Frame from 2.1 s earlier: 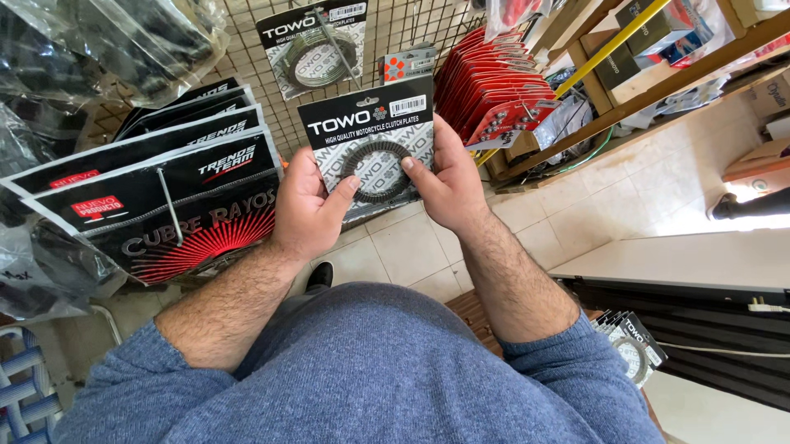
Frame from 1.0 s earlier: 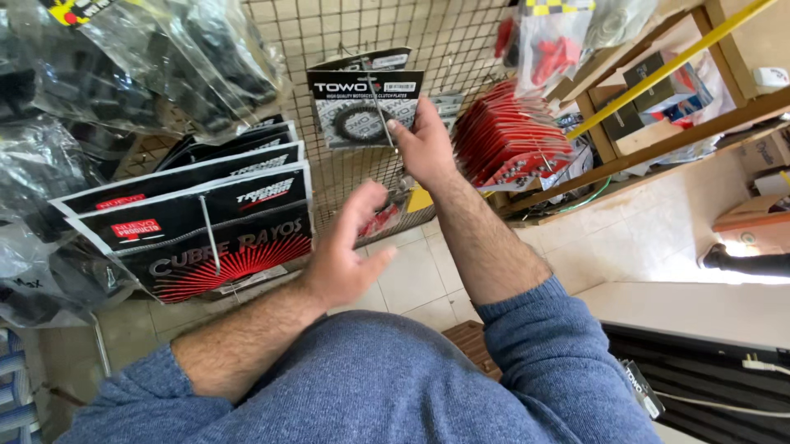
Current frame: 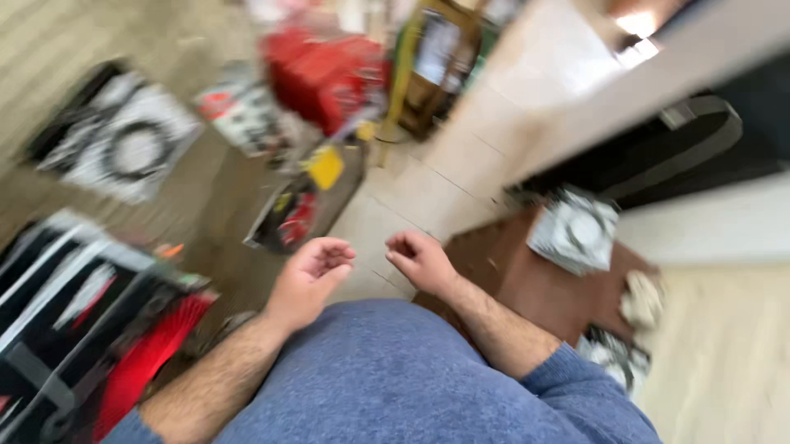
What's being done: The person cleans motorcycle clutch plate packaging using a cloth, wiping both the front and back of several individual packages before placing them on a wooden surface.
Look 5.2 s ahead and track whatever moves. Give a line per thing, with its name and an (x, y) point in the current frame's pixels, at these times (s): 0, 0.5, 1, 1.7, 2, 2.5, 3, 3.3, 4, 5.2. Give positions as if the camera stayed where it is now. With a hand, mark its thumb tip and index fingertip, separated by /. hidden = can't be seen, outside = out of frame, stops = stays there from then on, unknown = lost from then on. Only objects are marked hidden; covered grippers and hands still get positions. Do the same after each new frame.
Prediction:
TOWO clutch plate package: (578, 228) (578, 228) (586, 223) (580, 263) (535, 272) (321, 263) (232, 199) (223, 199) (219, 193) (149, 129)
left hand: (349, 270)/(350, 247) (509, 316)/(511, 303) (581, 234)/(552, 212) (564, 257)/(567, 241) (513, 273)/(512, 249) (307, 298)/(291, 281) (216, 248)/(193, 233) (207, 239)/(186, 231) (212, 232)/(190, 231) (230, 209)/(134, 167)
right hand: (388, 256)/(390, 246) (579, 363)/(587, 356) (587, 412)/(595, 406) (614, 373)/(632, 355) (559, 296)/(562, 271) (350, 259)/(345, 237) (260, 190)/(253, 165) (246, 189)/(238, 165) (235, 174)/(219, 154) (177, 121)/(188, 103)

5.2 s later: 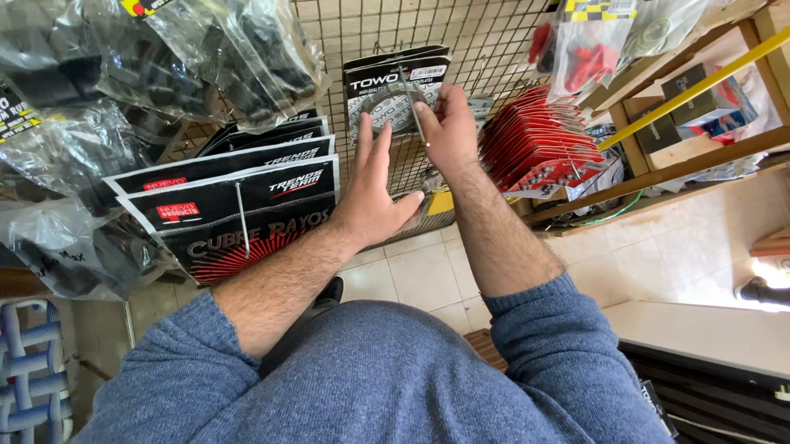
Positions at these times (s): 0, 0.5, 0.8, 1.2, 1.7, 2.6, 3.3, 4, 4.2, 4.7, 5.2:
TOWO clutch plate package: outside outside outside outside outside outside outside (475, 323) (448, 267) (435, 185) (422, 181)
left hand: (418, 198)/(387, 123) (424, 245)/(415, 189) (433, 298)/(443, 286) (523, 373)/(531, 370) outside outside outside (451, 330)/(455, 317) (417, 283)/(418, 270) (413, 203)/(410, 200) (401, 197)/(400, 181)
right hand: (419, 106)/(435, 100) (492, 226)/(492, 214) outside outside outside outside outside (501, 346)/(510, 329) (483, 288)/(492, 269) (470, 199)/(479, 172) (461, 188)/(467, 161)

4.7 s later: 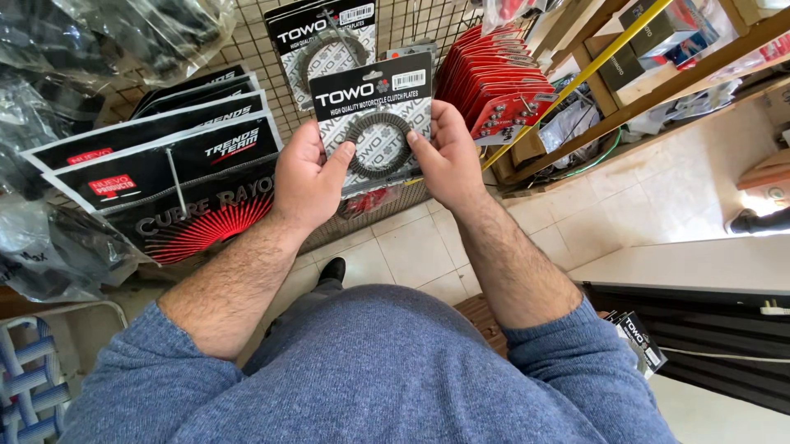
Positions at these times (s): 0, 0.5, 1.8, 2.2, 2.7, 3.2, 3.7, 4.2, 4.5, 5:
TOWO clutch plate package: (375, 126) (366, 126) (336, 51) stops
TOWO clutch plate package: outside outside outside outside outside outside (593, 433) (485, 268) (403, 194) (383, 120)
left hand: (349, 141)/(345, 139) (341, 140)/(338, 125) (376, 176)/(354, 121) (440, 267)/(451, 254) (550, 421)/(548, 414) outside (591, 433)/(606, 422) (465, 271)/(476, 255) (359, 216)/(367, 180) (345, 159)/(344, 125)
right hand: (411, 133)/(415, 104) (402, 126)/(404, 97) (394, 140)/(402, 130) (509, 352)/(513, 350) outside outside outside (511, 293)/(514, 277) (431, 210)/(433, 193) (414, 129)/(415, 115)

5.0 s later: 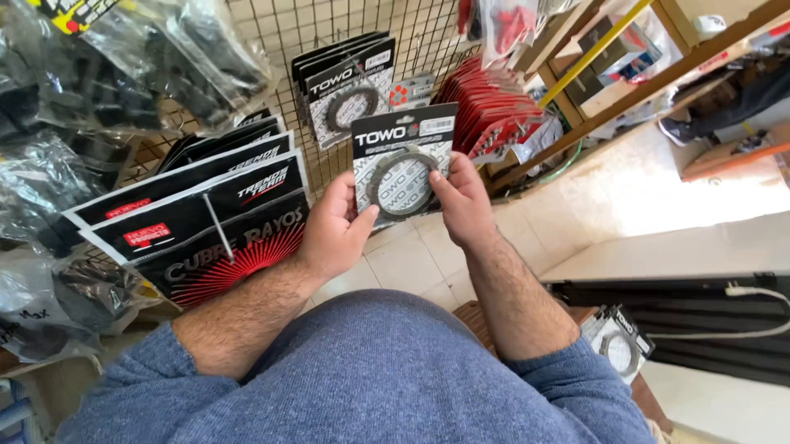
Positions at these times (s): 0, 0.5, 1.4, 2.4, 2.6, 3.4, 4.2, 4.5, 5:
TOWO clutch plate package: (404, 165) (387, 141) (358, 104) stops
TOWO clutch plate package: outside outside outside outside outside outside (556, 320) (468, 244) (408, 162)
left hand: (375, 206)/(373, 175) (392, 192)/(343, 136) (390, 173)/(333, 118) (437, 288)/(450, 272) (485, 320)/(495, 307) outside (540, 325)/(550, 307) (444, 264)/(446, 246) (390, 187)/(386, 164)
right hand: (433, 173)/(432, 159) (411, 141)/(410, 132) (379, 112)/(393, 91) (492, 388)/(497, 382) (536, 431)/(542, 428) outside (574, 340)/(579, 321) (493, 254)/(493, 233) (438, 157)/(432, 145)

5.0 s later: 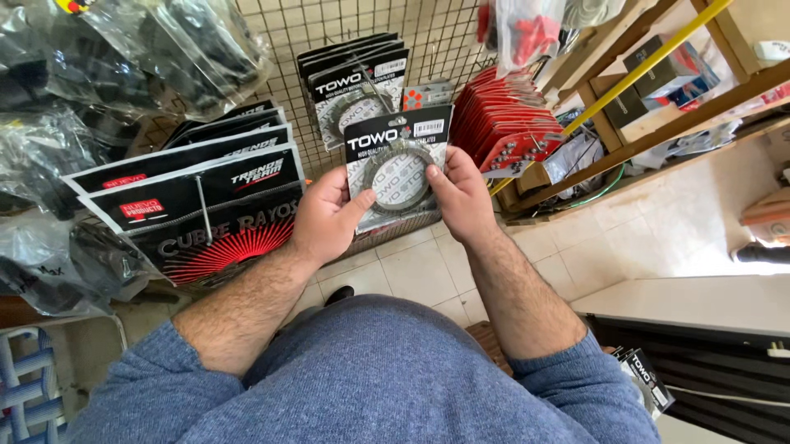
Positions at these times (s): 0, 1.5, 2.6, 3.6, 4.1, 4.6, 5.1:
TOWO clutch plate package: (397, 169) (365, 103) stops
TOWO clutch plate package: hidden hidden outside outside (558, 360) (427, 254) (407, 177)
left hand: (373, 192)/(373, 168) (383, 203)/(384, 196) outside outside (538, 378)/(536, 354) (407, 281)/(402, 264) (383, 204)/(382, 181)
right hand: (430, 167)/(425, 154) (422, 181)/(434, 165) outside outside (560, 381)/(579, 385) (450, 262)/(467, 269) (435, 183)/(458, 155)

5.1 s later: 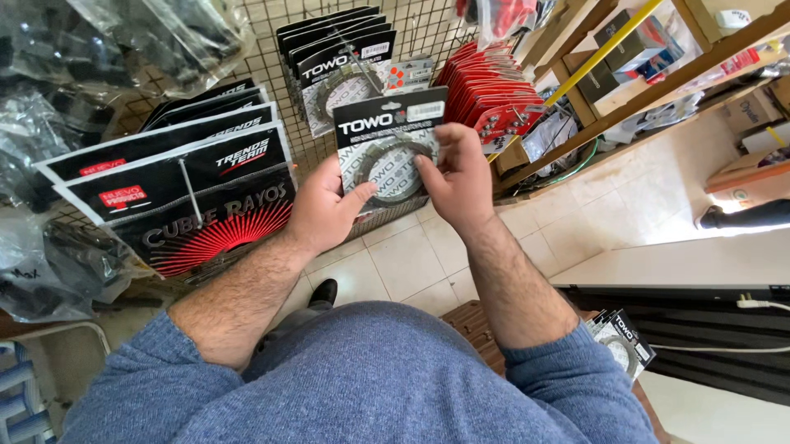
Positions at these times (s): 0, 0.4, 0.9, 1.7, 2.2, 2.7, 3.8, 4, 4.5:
TOWO clutch plate package: (391, 153) (381, 144) (369, 127) (352, 96) stops
TOWO clutch plate package: outside outside outside outside outside outside (600, 429) (577, 387) (465, 265)
left hand: (369, 182)/(367, 159) (365, 173)/(360, 148) (354, 158)/(343, 140) (368, 197)/(322, 168) (454, 273)/(460, 267) (553, 416)/(546, 411) outside/(615, 437) (583, 396)/(596, 390) (451, 280)/(449, 267)
right hand: (419, 158)/(440, 129) (412, 148)/(434, 108) (398, 134)/(419, 95) (382, 120)/(406, 87) (483, 342)/(490, 335) outside outside (608, 437)/(630, 424) (491, 285)/(499, 267)

